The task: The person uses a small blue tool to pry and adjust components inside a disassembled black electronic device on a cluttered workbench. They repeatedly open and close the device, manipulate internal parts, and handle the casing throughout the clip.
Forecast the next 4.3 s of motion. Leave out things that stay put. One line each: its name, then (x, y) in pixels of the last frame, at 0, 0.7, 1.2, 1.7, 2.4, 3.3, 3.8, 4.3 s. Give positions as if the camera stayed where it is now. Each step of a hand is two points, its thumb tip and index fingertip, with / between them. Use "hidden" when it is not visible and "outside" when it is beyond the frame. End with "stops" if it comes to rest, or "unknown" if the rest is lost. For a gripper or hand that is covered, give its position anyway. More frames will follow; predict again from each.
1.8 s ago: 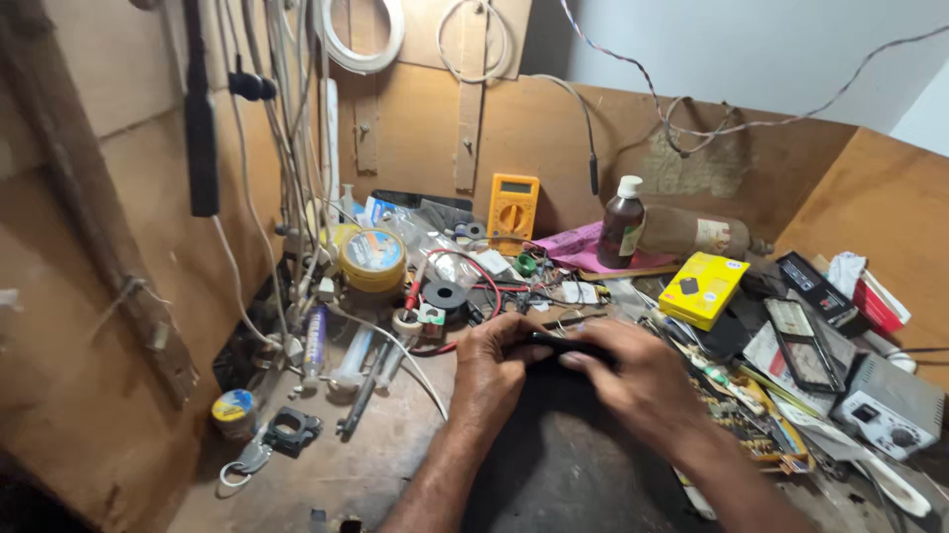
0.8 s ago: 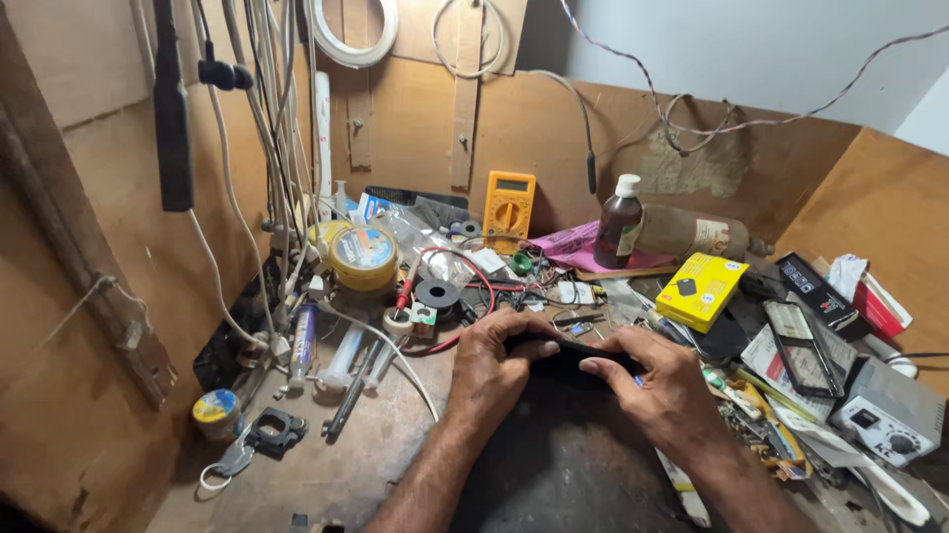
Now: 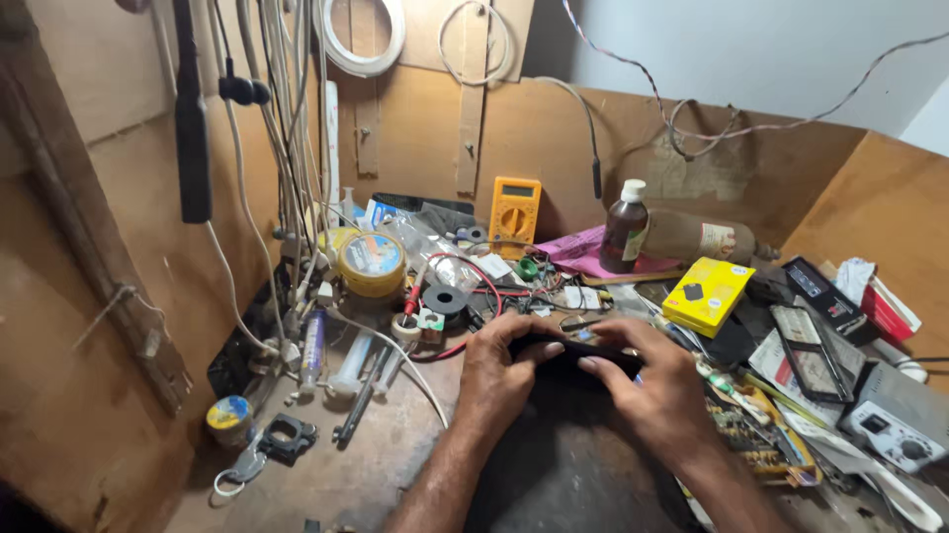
black smartphone: (572, 357) (574, 367) (570, 377) (564, 373) (574, 354) (531, 325) (505, 341) (508, 328)
thin metal prying blade: hidden hidden hidden hidden hidden hidden (573, 352) (545, 352)
left hand: (555, 352)/(556, 332) (554, 349)/(555, 330) (567, 366)/(572, 349) (566, 367)/(571, 350) (558, 354)/(544, 330) (524, 341)/(523, 311) (510, 304)/(514, 306) (518, 311)/(522, 308)
right hand: (587, 364)/(596, 331) (605, 373)/(612, 354) (582, 378)/(591, 358) (572, 366)/(585, 358) (623, 351)/(636, 331) (595, 368)/(604, 365) (584, 361)/(581, 350) (557, 359)/(554, 344)

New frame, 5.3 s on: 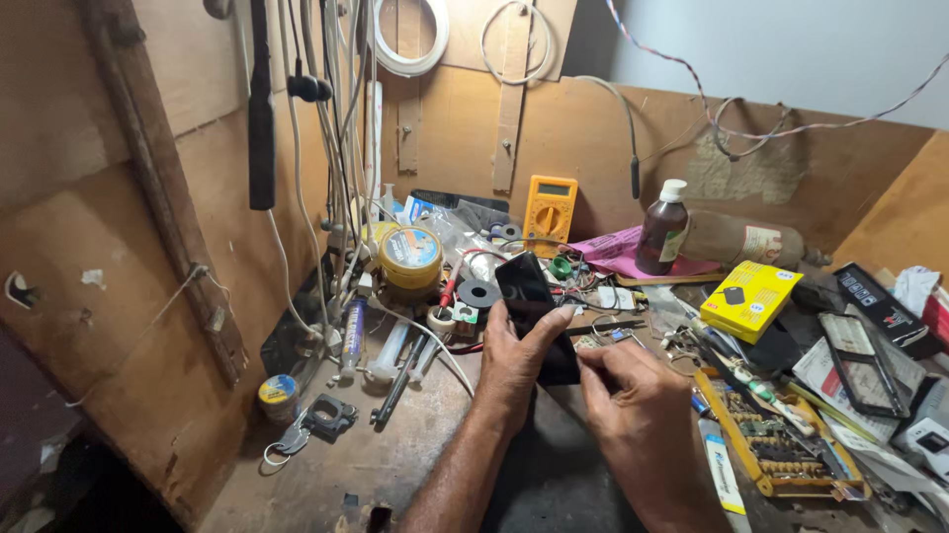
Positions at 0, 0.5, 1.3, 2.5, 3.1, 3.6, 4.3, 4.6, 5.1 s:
small flat metal plate: (616, 415) (616, 415) (616, 415) (616, 415) (616, 415) (600, 380) (577, 328) (574, 330) (583, 335)
left hand: (565, 312)/(545, 295) (555, 307)/(529, 288) (558, 307)/(534, 295) (551, 305)/(532, 302) (540, 306)/(537, 302) (549, 303)/(541, 303) (545, 291)/(556, 297) (548, 294)/(546, 298) (562, 298)/(548, 297)
right hand: (584, 371)/(588, 353) (574, 375)/(587, 345) (574, 379)/(576, 353) (571, 378)/(572, 352) (634, 397)/(640, 390) (620, 402)/(619, 376) (592, 323)/(592, 312) (585, 330)/(587, 316) (592, 337)/(595, 326)

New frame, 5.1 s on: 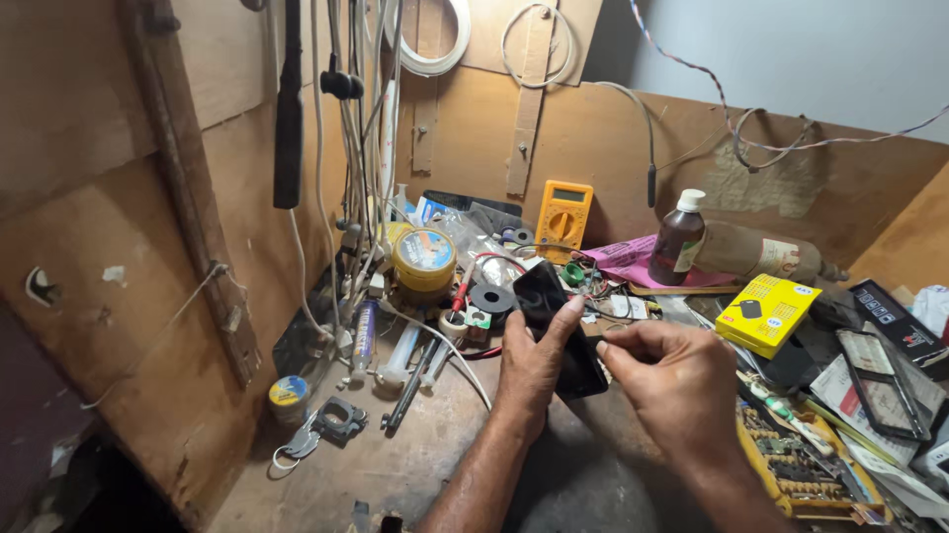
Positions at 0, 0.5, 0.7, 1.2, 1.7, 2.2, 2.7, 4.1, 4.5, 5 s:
small flat metal plate: (596, 345) (590, 341) (602, 344) (611, 339) (604, 341) (599, 340) (592, 320) (593, 329) stops
right hand: (604, 347)/(607, 336) (599, 344)/(600, 331) (615, 340)/(612, 320) (623, 349)/(624, 346) (617, 349)/(624, 332) (612, 346)/(607, 330) (606, 334)/(593, 325) (604, 343)/(602, 327) (607, 343)/(608, 331) (606, 344)/(600, 329)

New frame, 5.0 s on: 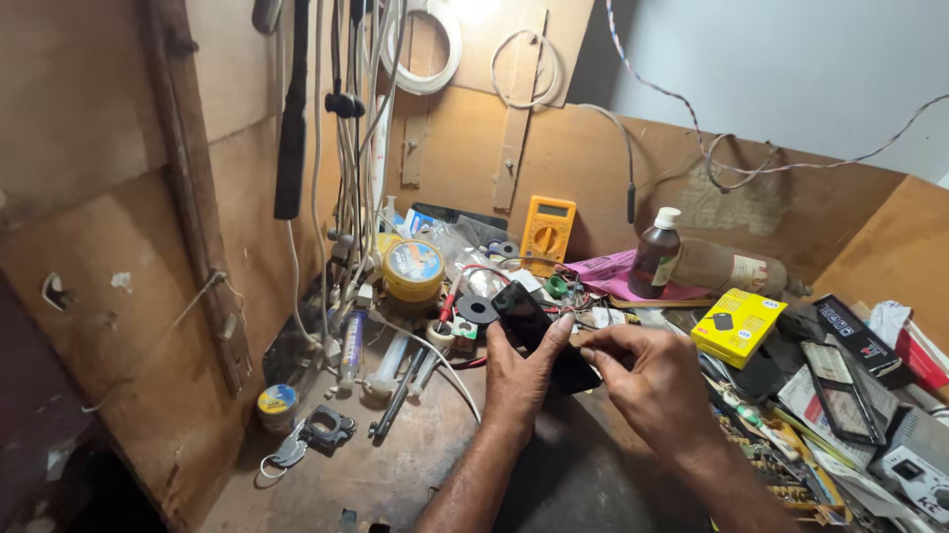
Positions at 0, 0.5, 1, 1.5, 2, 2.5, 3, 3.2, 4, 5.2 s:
small flat metal plate: (578, 345) (619, 432) stops
left hand: (566, 324)/(527, 316) (553, 320)/(523, 316) (545, 320)/(522, 315) (539, 320)/(538, 320) (536, 316)/(538, 317) (541, 318)/(541, 320) (547, 321)/(545, 318) stops
right hand: (587, 354)/(582, 340) (622, 424)/(632, 416) (631, 384)/(637, 375) (610, 380)/(624, 373) (614, 380)/(620, 377) (586, 362)/(585, 362) (584, 361)/(585, 363) (582, 358)/(587, 368) (576, 346)/(594, 343) (584, 350)/(599, 370)

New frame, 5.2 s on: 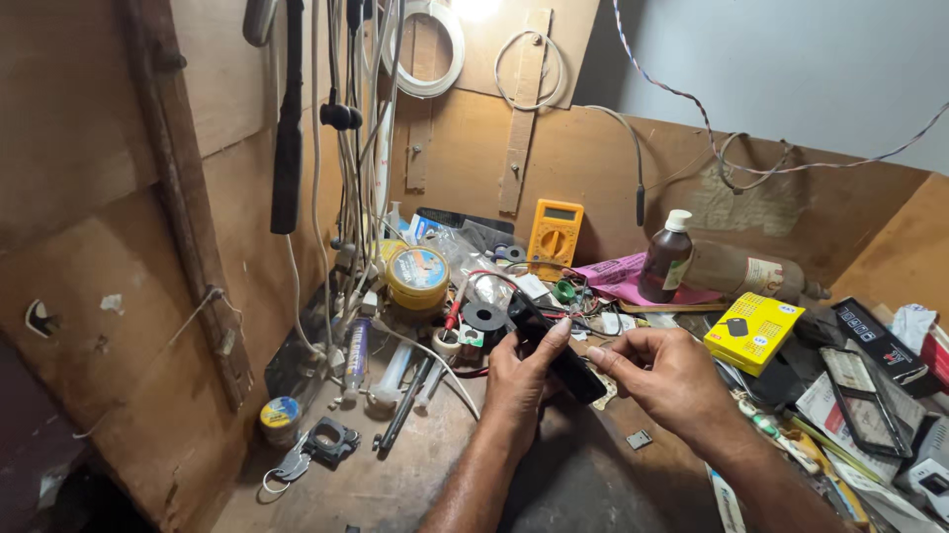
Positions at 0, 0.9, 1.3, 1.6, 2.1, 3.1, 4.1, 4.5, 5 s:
right hand: (593, 357)/(609, 376) (596, 369)/(633, 389) (590, 367)/(625, 372) (601, 368)/(627, 381) (596, 370)/(619, 373) (595, 357)/(618, 383) (593, 356)/(617, 376) stops

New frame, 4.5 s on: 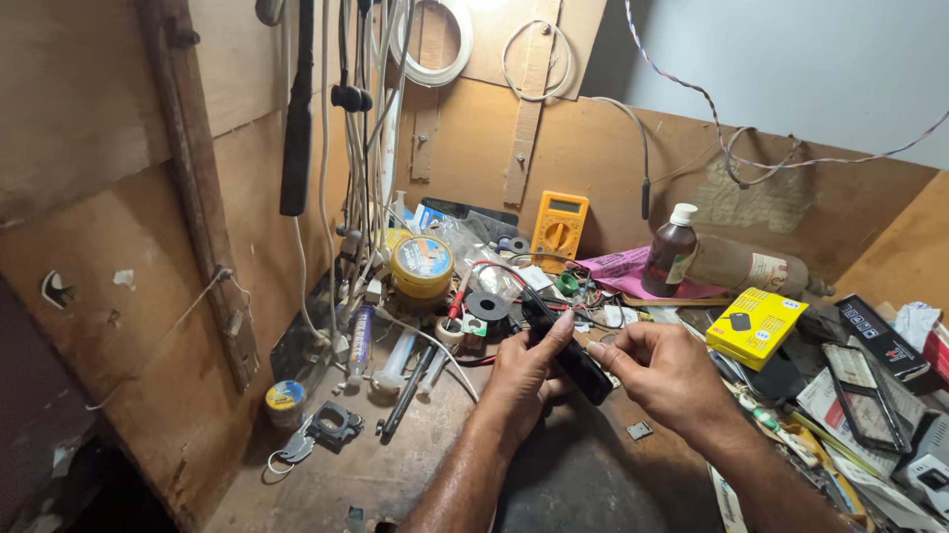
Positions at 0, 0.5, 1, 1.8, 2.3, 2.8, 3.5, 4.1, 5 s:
thin metal prying blade: (584, 343) (589, 343) (596, 341) (595, 349) (599, 358) (603, 360) hidden hidden hidden
left hand: (565, 320)/(569, 327) (568, 318)/(574, 331) (580, 324)/(580, 330) (581, 326)/(582, 327) (580, 328)/(577, 326) (580, 325)/(576, 332) (580, 325)/(576, 331) (586, 326)/(580, 324) (588, 322)/(575, 318)
right hand: (594, 351)/(619, 366) (597, 349)/(615, 363) (602, 348)/(631, 359) (598, 358)/(628, 353) (609, 364)/(635, 379) (609, 363)/(637, 399) (661, 419)/(680, 422) (634, 434)/(652, 423) (633, 424)/(648, 414)

